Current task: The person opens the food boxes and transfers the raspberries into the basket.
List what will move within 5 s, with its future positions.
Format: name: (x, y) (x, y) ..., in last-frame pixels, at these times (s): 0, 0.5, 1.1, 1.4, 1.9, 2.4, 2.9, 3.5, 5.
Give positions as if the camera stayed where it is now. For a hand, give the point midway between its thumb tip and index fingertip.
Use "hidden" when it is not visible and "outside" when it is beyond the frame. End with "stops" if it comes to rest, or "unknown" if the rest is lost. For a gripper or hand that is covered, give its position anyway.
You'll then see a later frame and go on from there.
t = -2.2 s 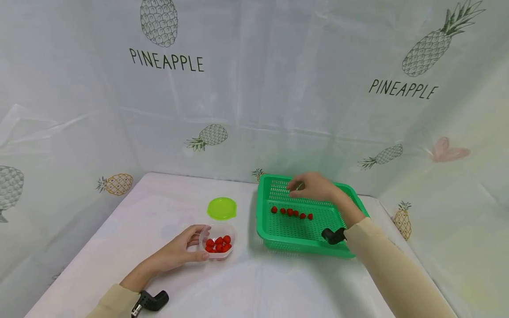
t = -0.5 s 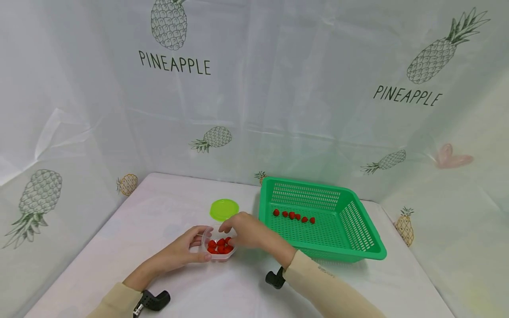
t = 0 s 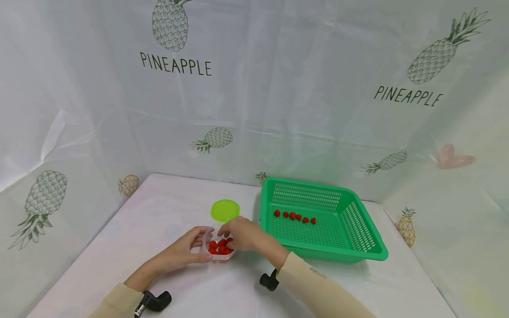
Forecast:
red raspberry: (222, 243) (222, 243) (222, 243) (221, 240) (226, 229) (267, 197) (301, 189) (317, 203) (320, 219)
right hand: (222, 245) (222, 246) (222, 245) (221, 242) (225, 231) (268, 201) (305, 189) (322, 204) (326, 222)

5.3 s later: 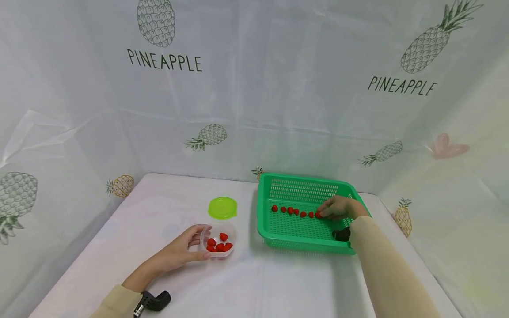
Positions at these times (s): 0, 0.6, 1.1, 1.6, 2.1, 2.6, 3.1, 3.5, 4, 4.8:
red raspberry: (212, 242) (212, 242) (212, 242) (212, 242) (212, 242) (212, 242) (211, 241) (210, 240) (212, 239) (255, 202)
right hand: (324, 216) (310, 194) (264, 203) (226, 227) (214, 236) (212, 242) (211, 243) (210, 242) (210, 241) (255, 204)

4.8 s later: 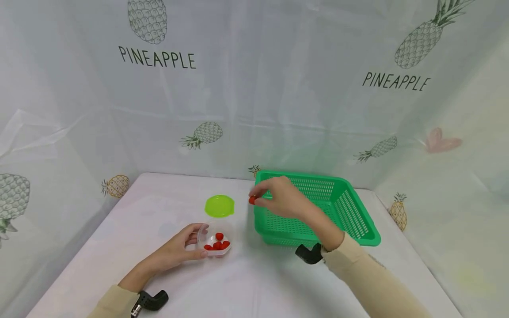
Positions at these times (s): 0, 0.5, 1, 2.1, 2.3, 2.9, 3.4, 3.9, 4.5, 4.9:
red raspberry: (252, 201) (303, 178) (320, 191) (324, 206) (323, 208) stops
right hand: (253, 203) (306, 178) (325, 191) (329, 209) (328, 211) (328, 209) (321, 190) (284, 185) (247, 204) (227, 221)

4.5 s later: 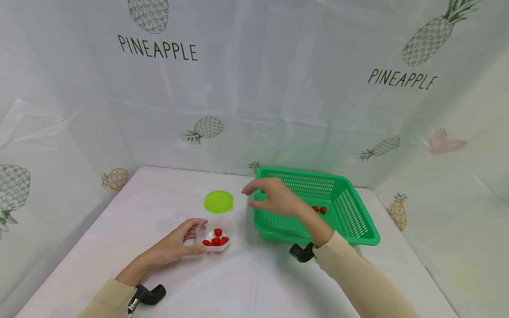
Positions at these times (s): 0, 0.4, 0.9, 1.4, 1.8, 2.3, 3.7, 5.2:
red raspberry: (218, 231) (218, 231) (218, 231) (218, 231) (218, 231) (218, 232) (216, 226) (273, 195)
right hand: (246, 201) (226, 218) (216, 228) (213, 232) (215, 233) (216, 232) (214, 229) (275, 196)

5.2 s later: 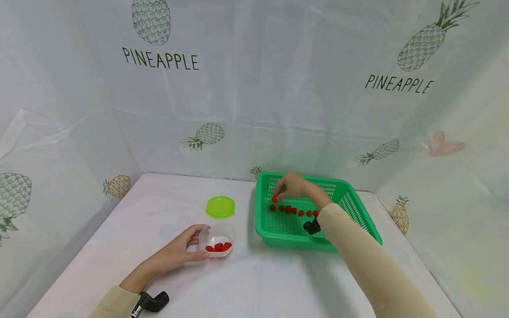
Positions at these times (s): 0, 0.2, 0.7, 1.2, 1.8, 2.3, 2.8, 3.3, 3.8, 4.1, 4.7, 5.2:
red raspberry: (275, 200) (275, 203) (272, 209) (273, 213) (271, 215) stops
right hand: (277, 200) (278, 204) (275, 210) (276, 213) (277, 215) (280, 206) (274, 203) (251, 214) (228, 229) (222, 234) (216, 245) (216, 249)

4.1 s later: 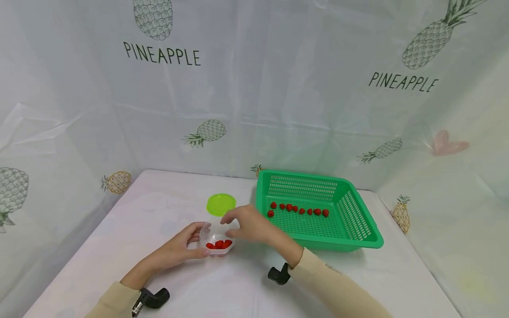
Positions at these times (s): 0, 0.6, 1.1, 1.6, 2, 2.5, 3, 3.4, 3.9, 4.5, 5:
red raspberry: (220, 244) (220, 244) (217, 244) (217, 243) (216, 238) (216, 233) (226, 221) (255, 199) (276, 194) (281, 202) (280, 203)
right hand: (223, 232) (216, 243) (217, 247) (215, 247) (214, 242) (214, 237) (224, 226) (255, 204) (277, 197) (282, 204) (281, 204)

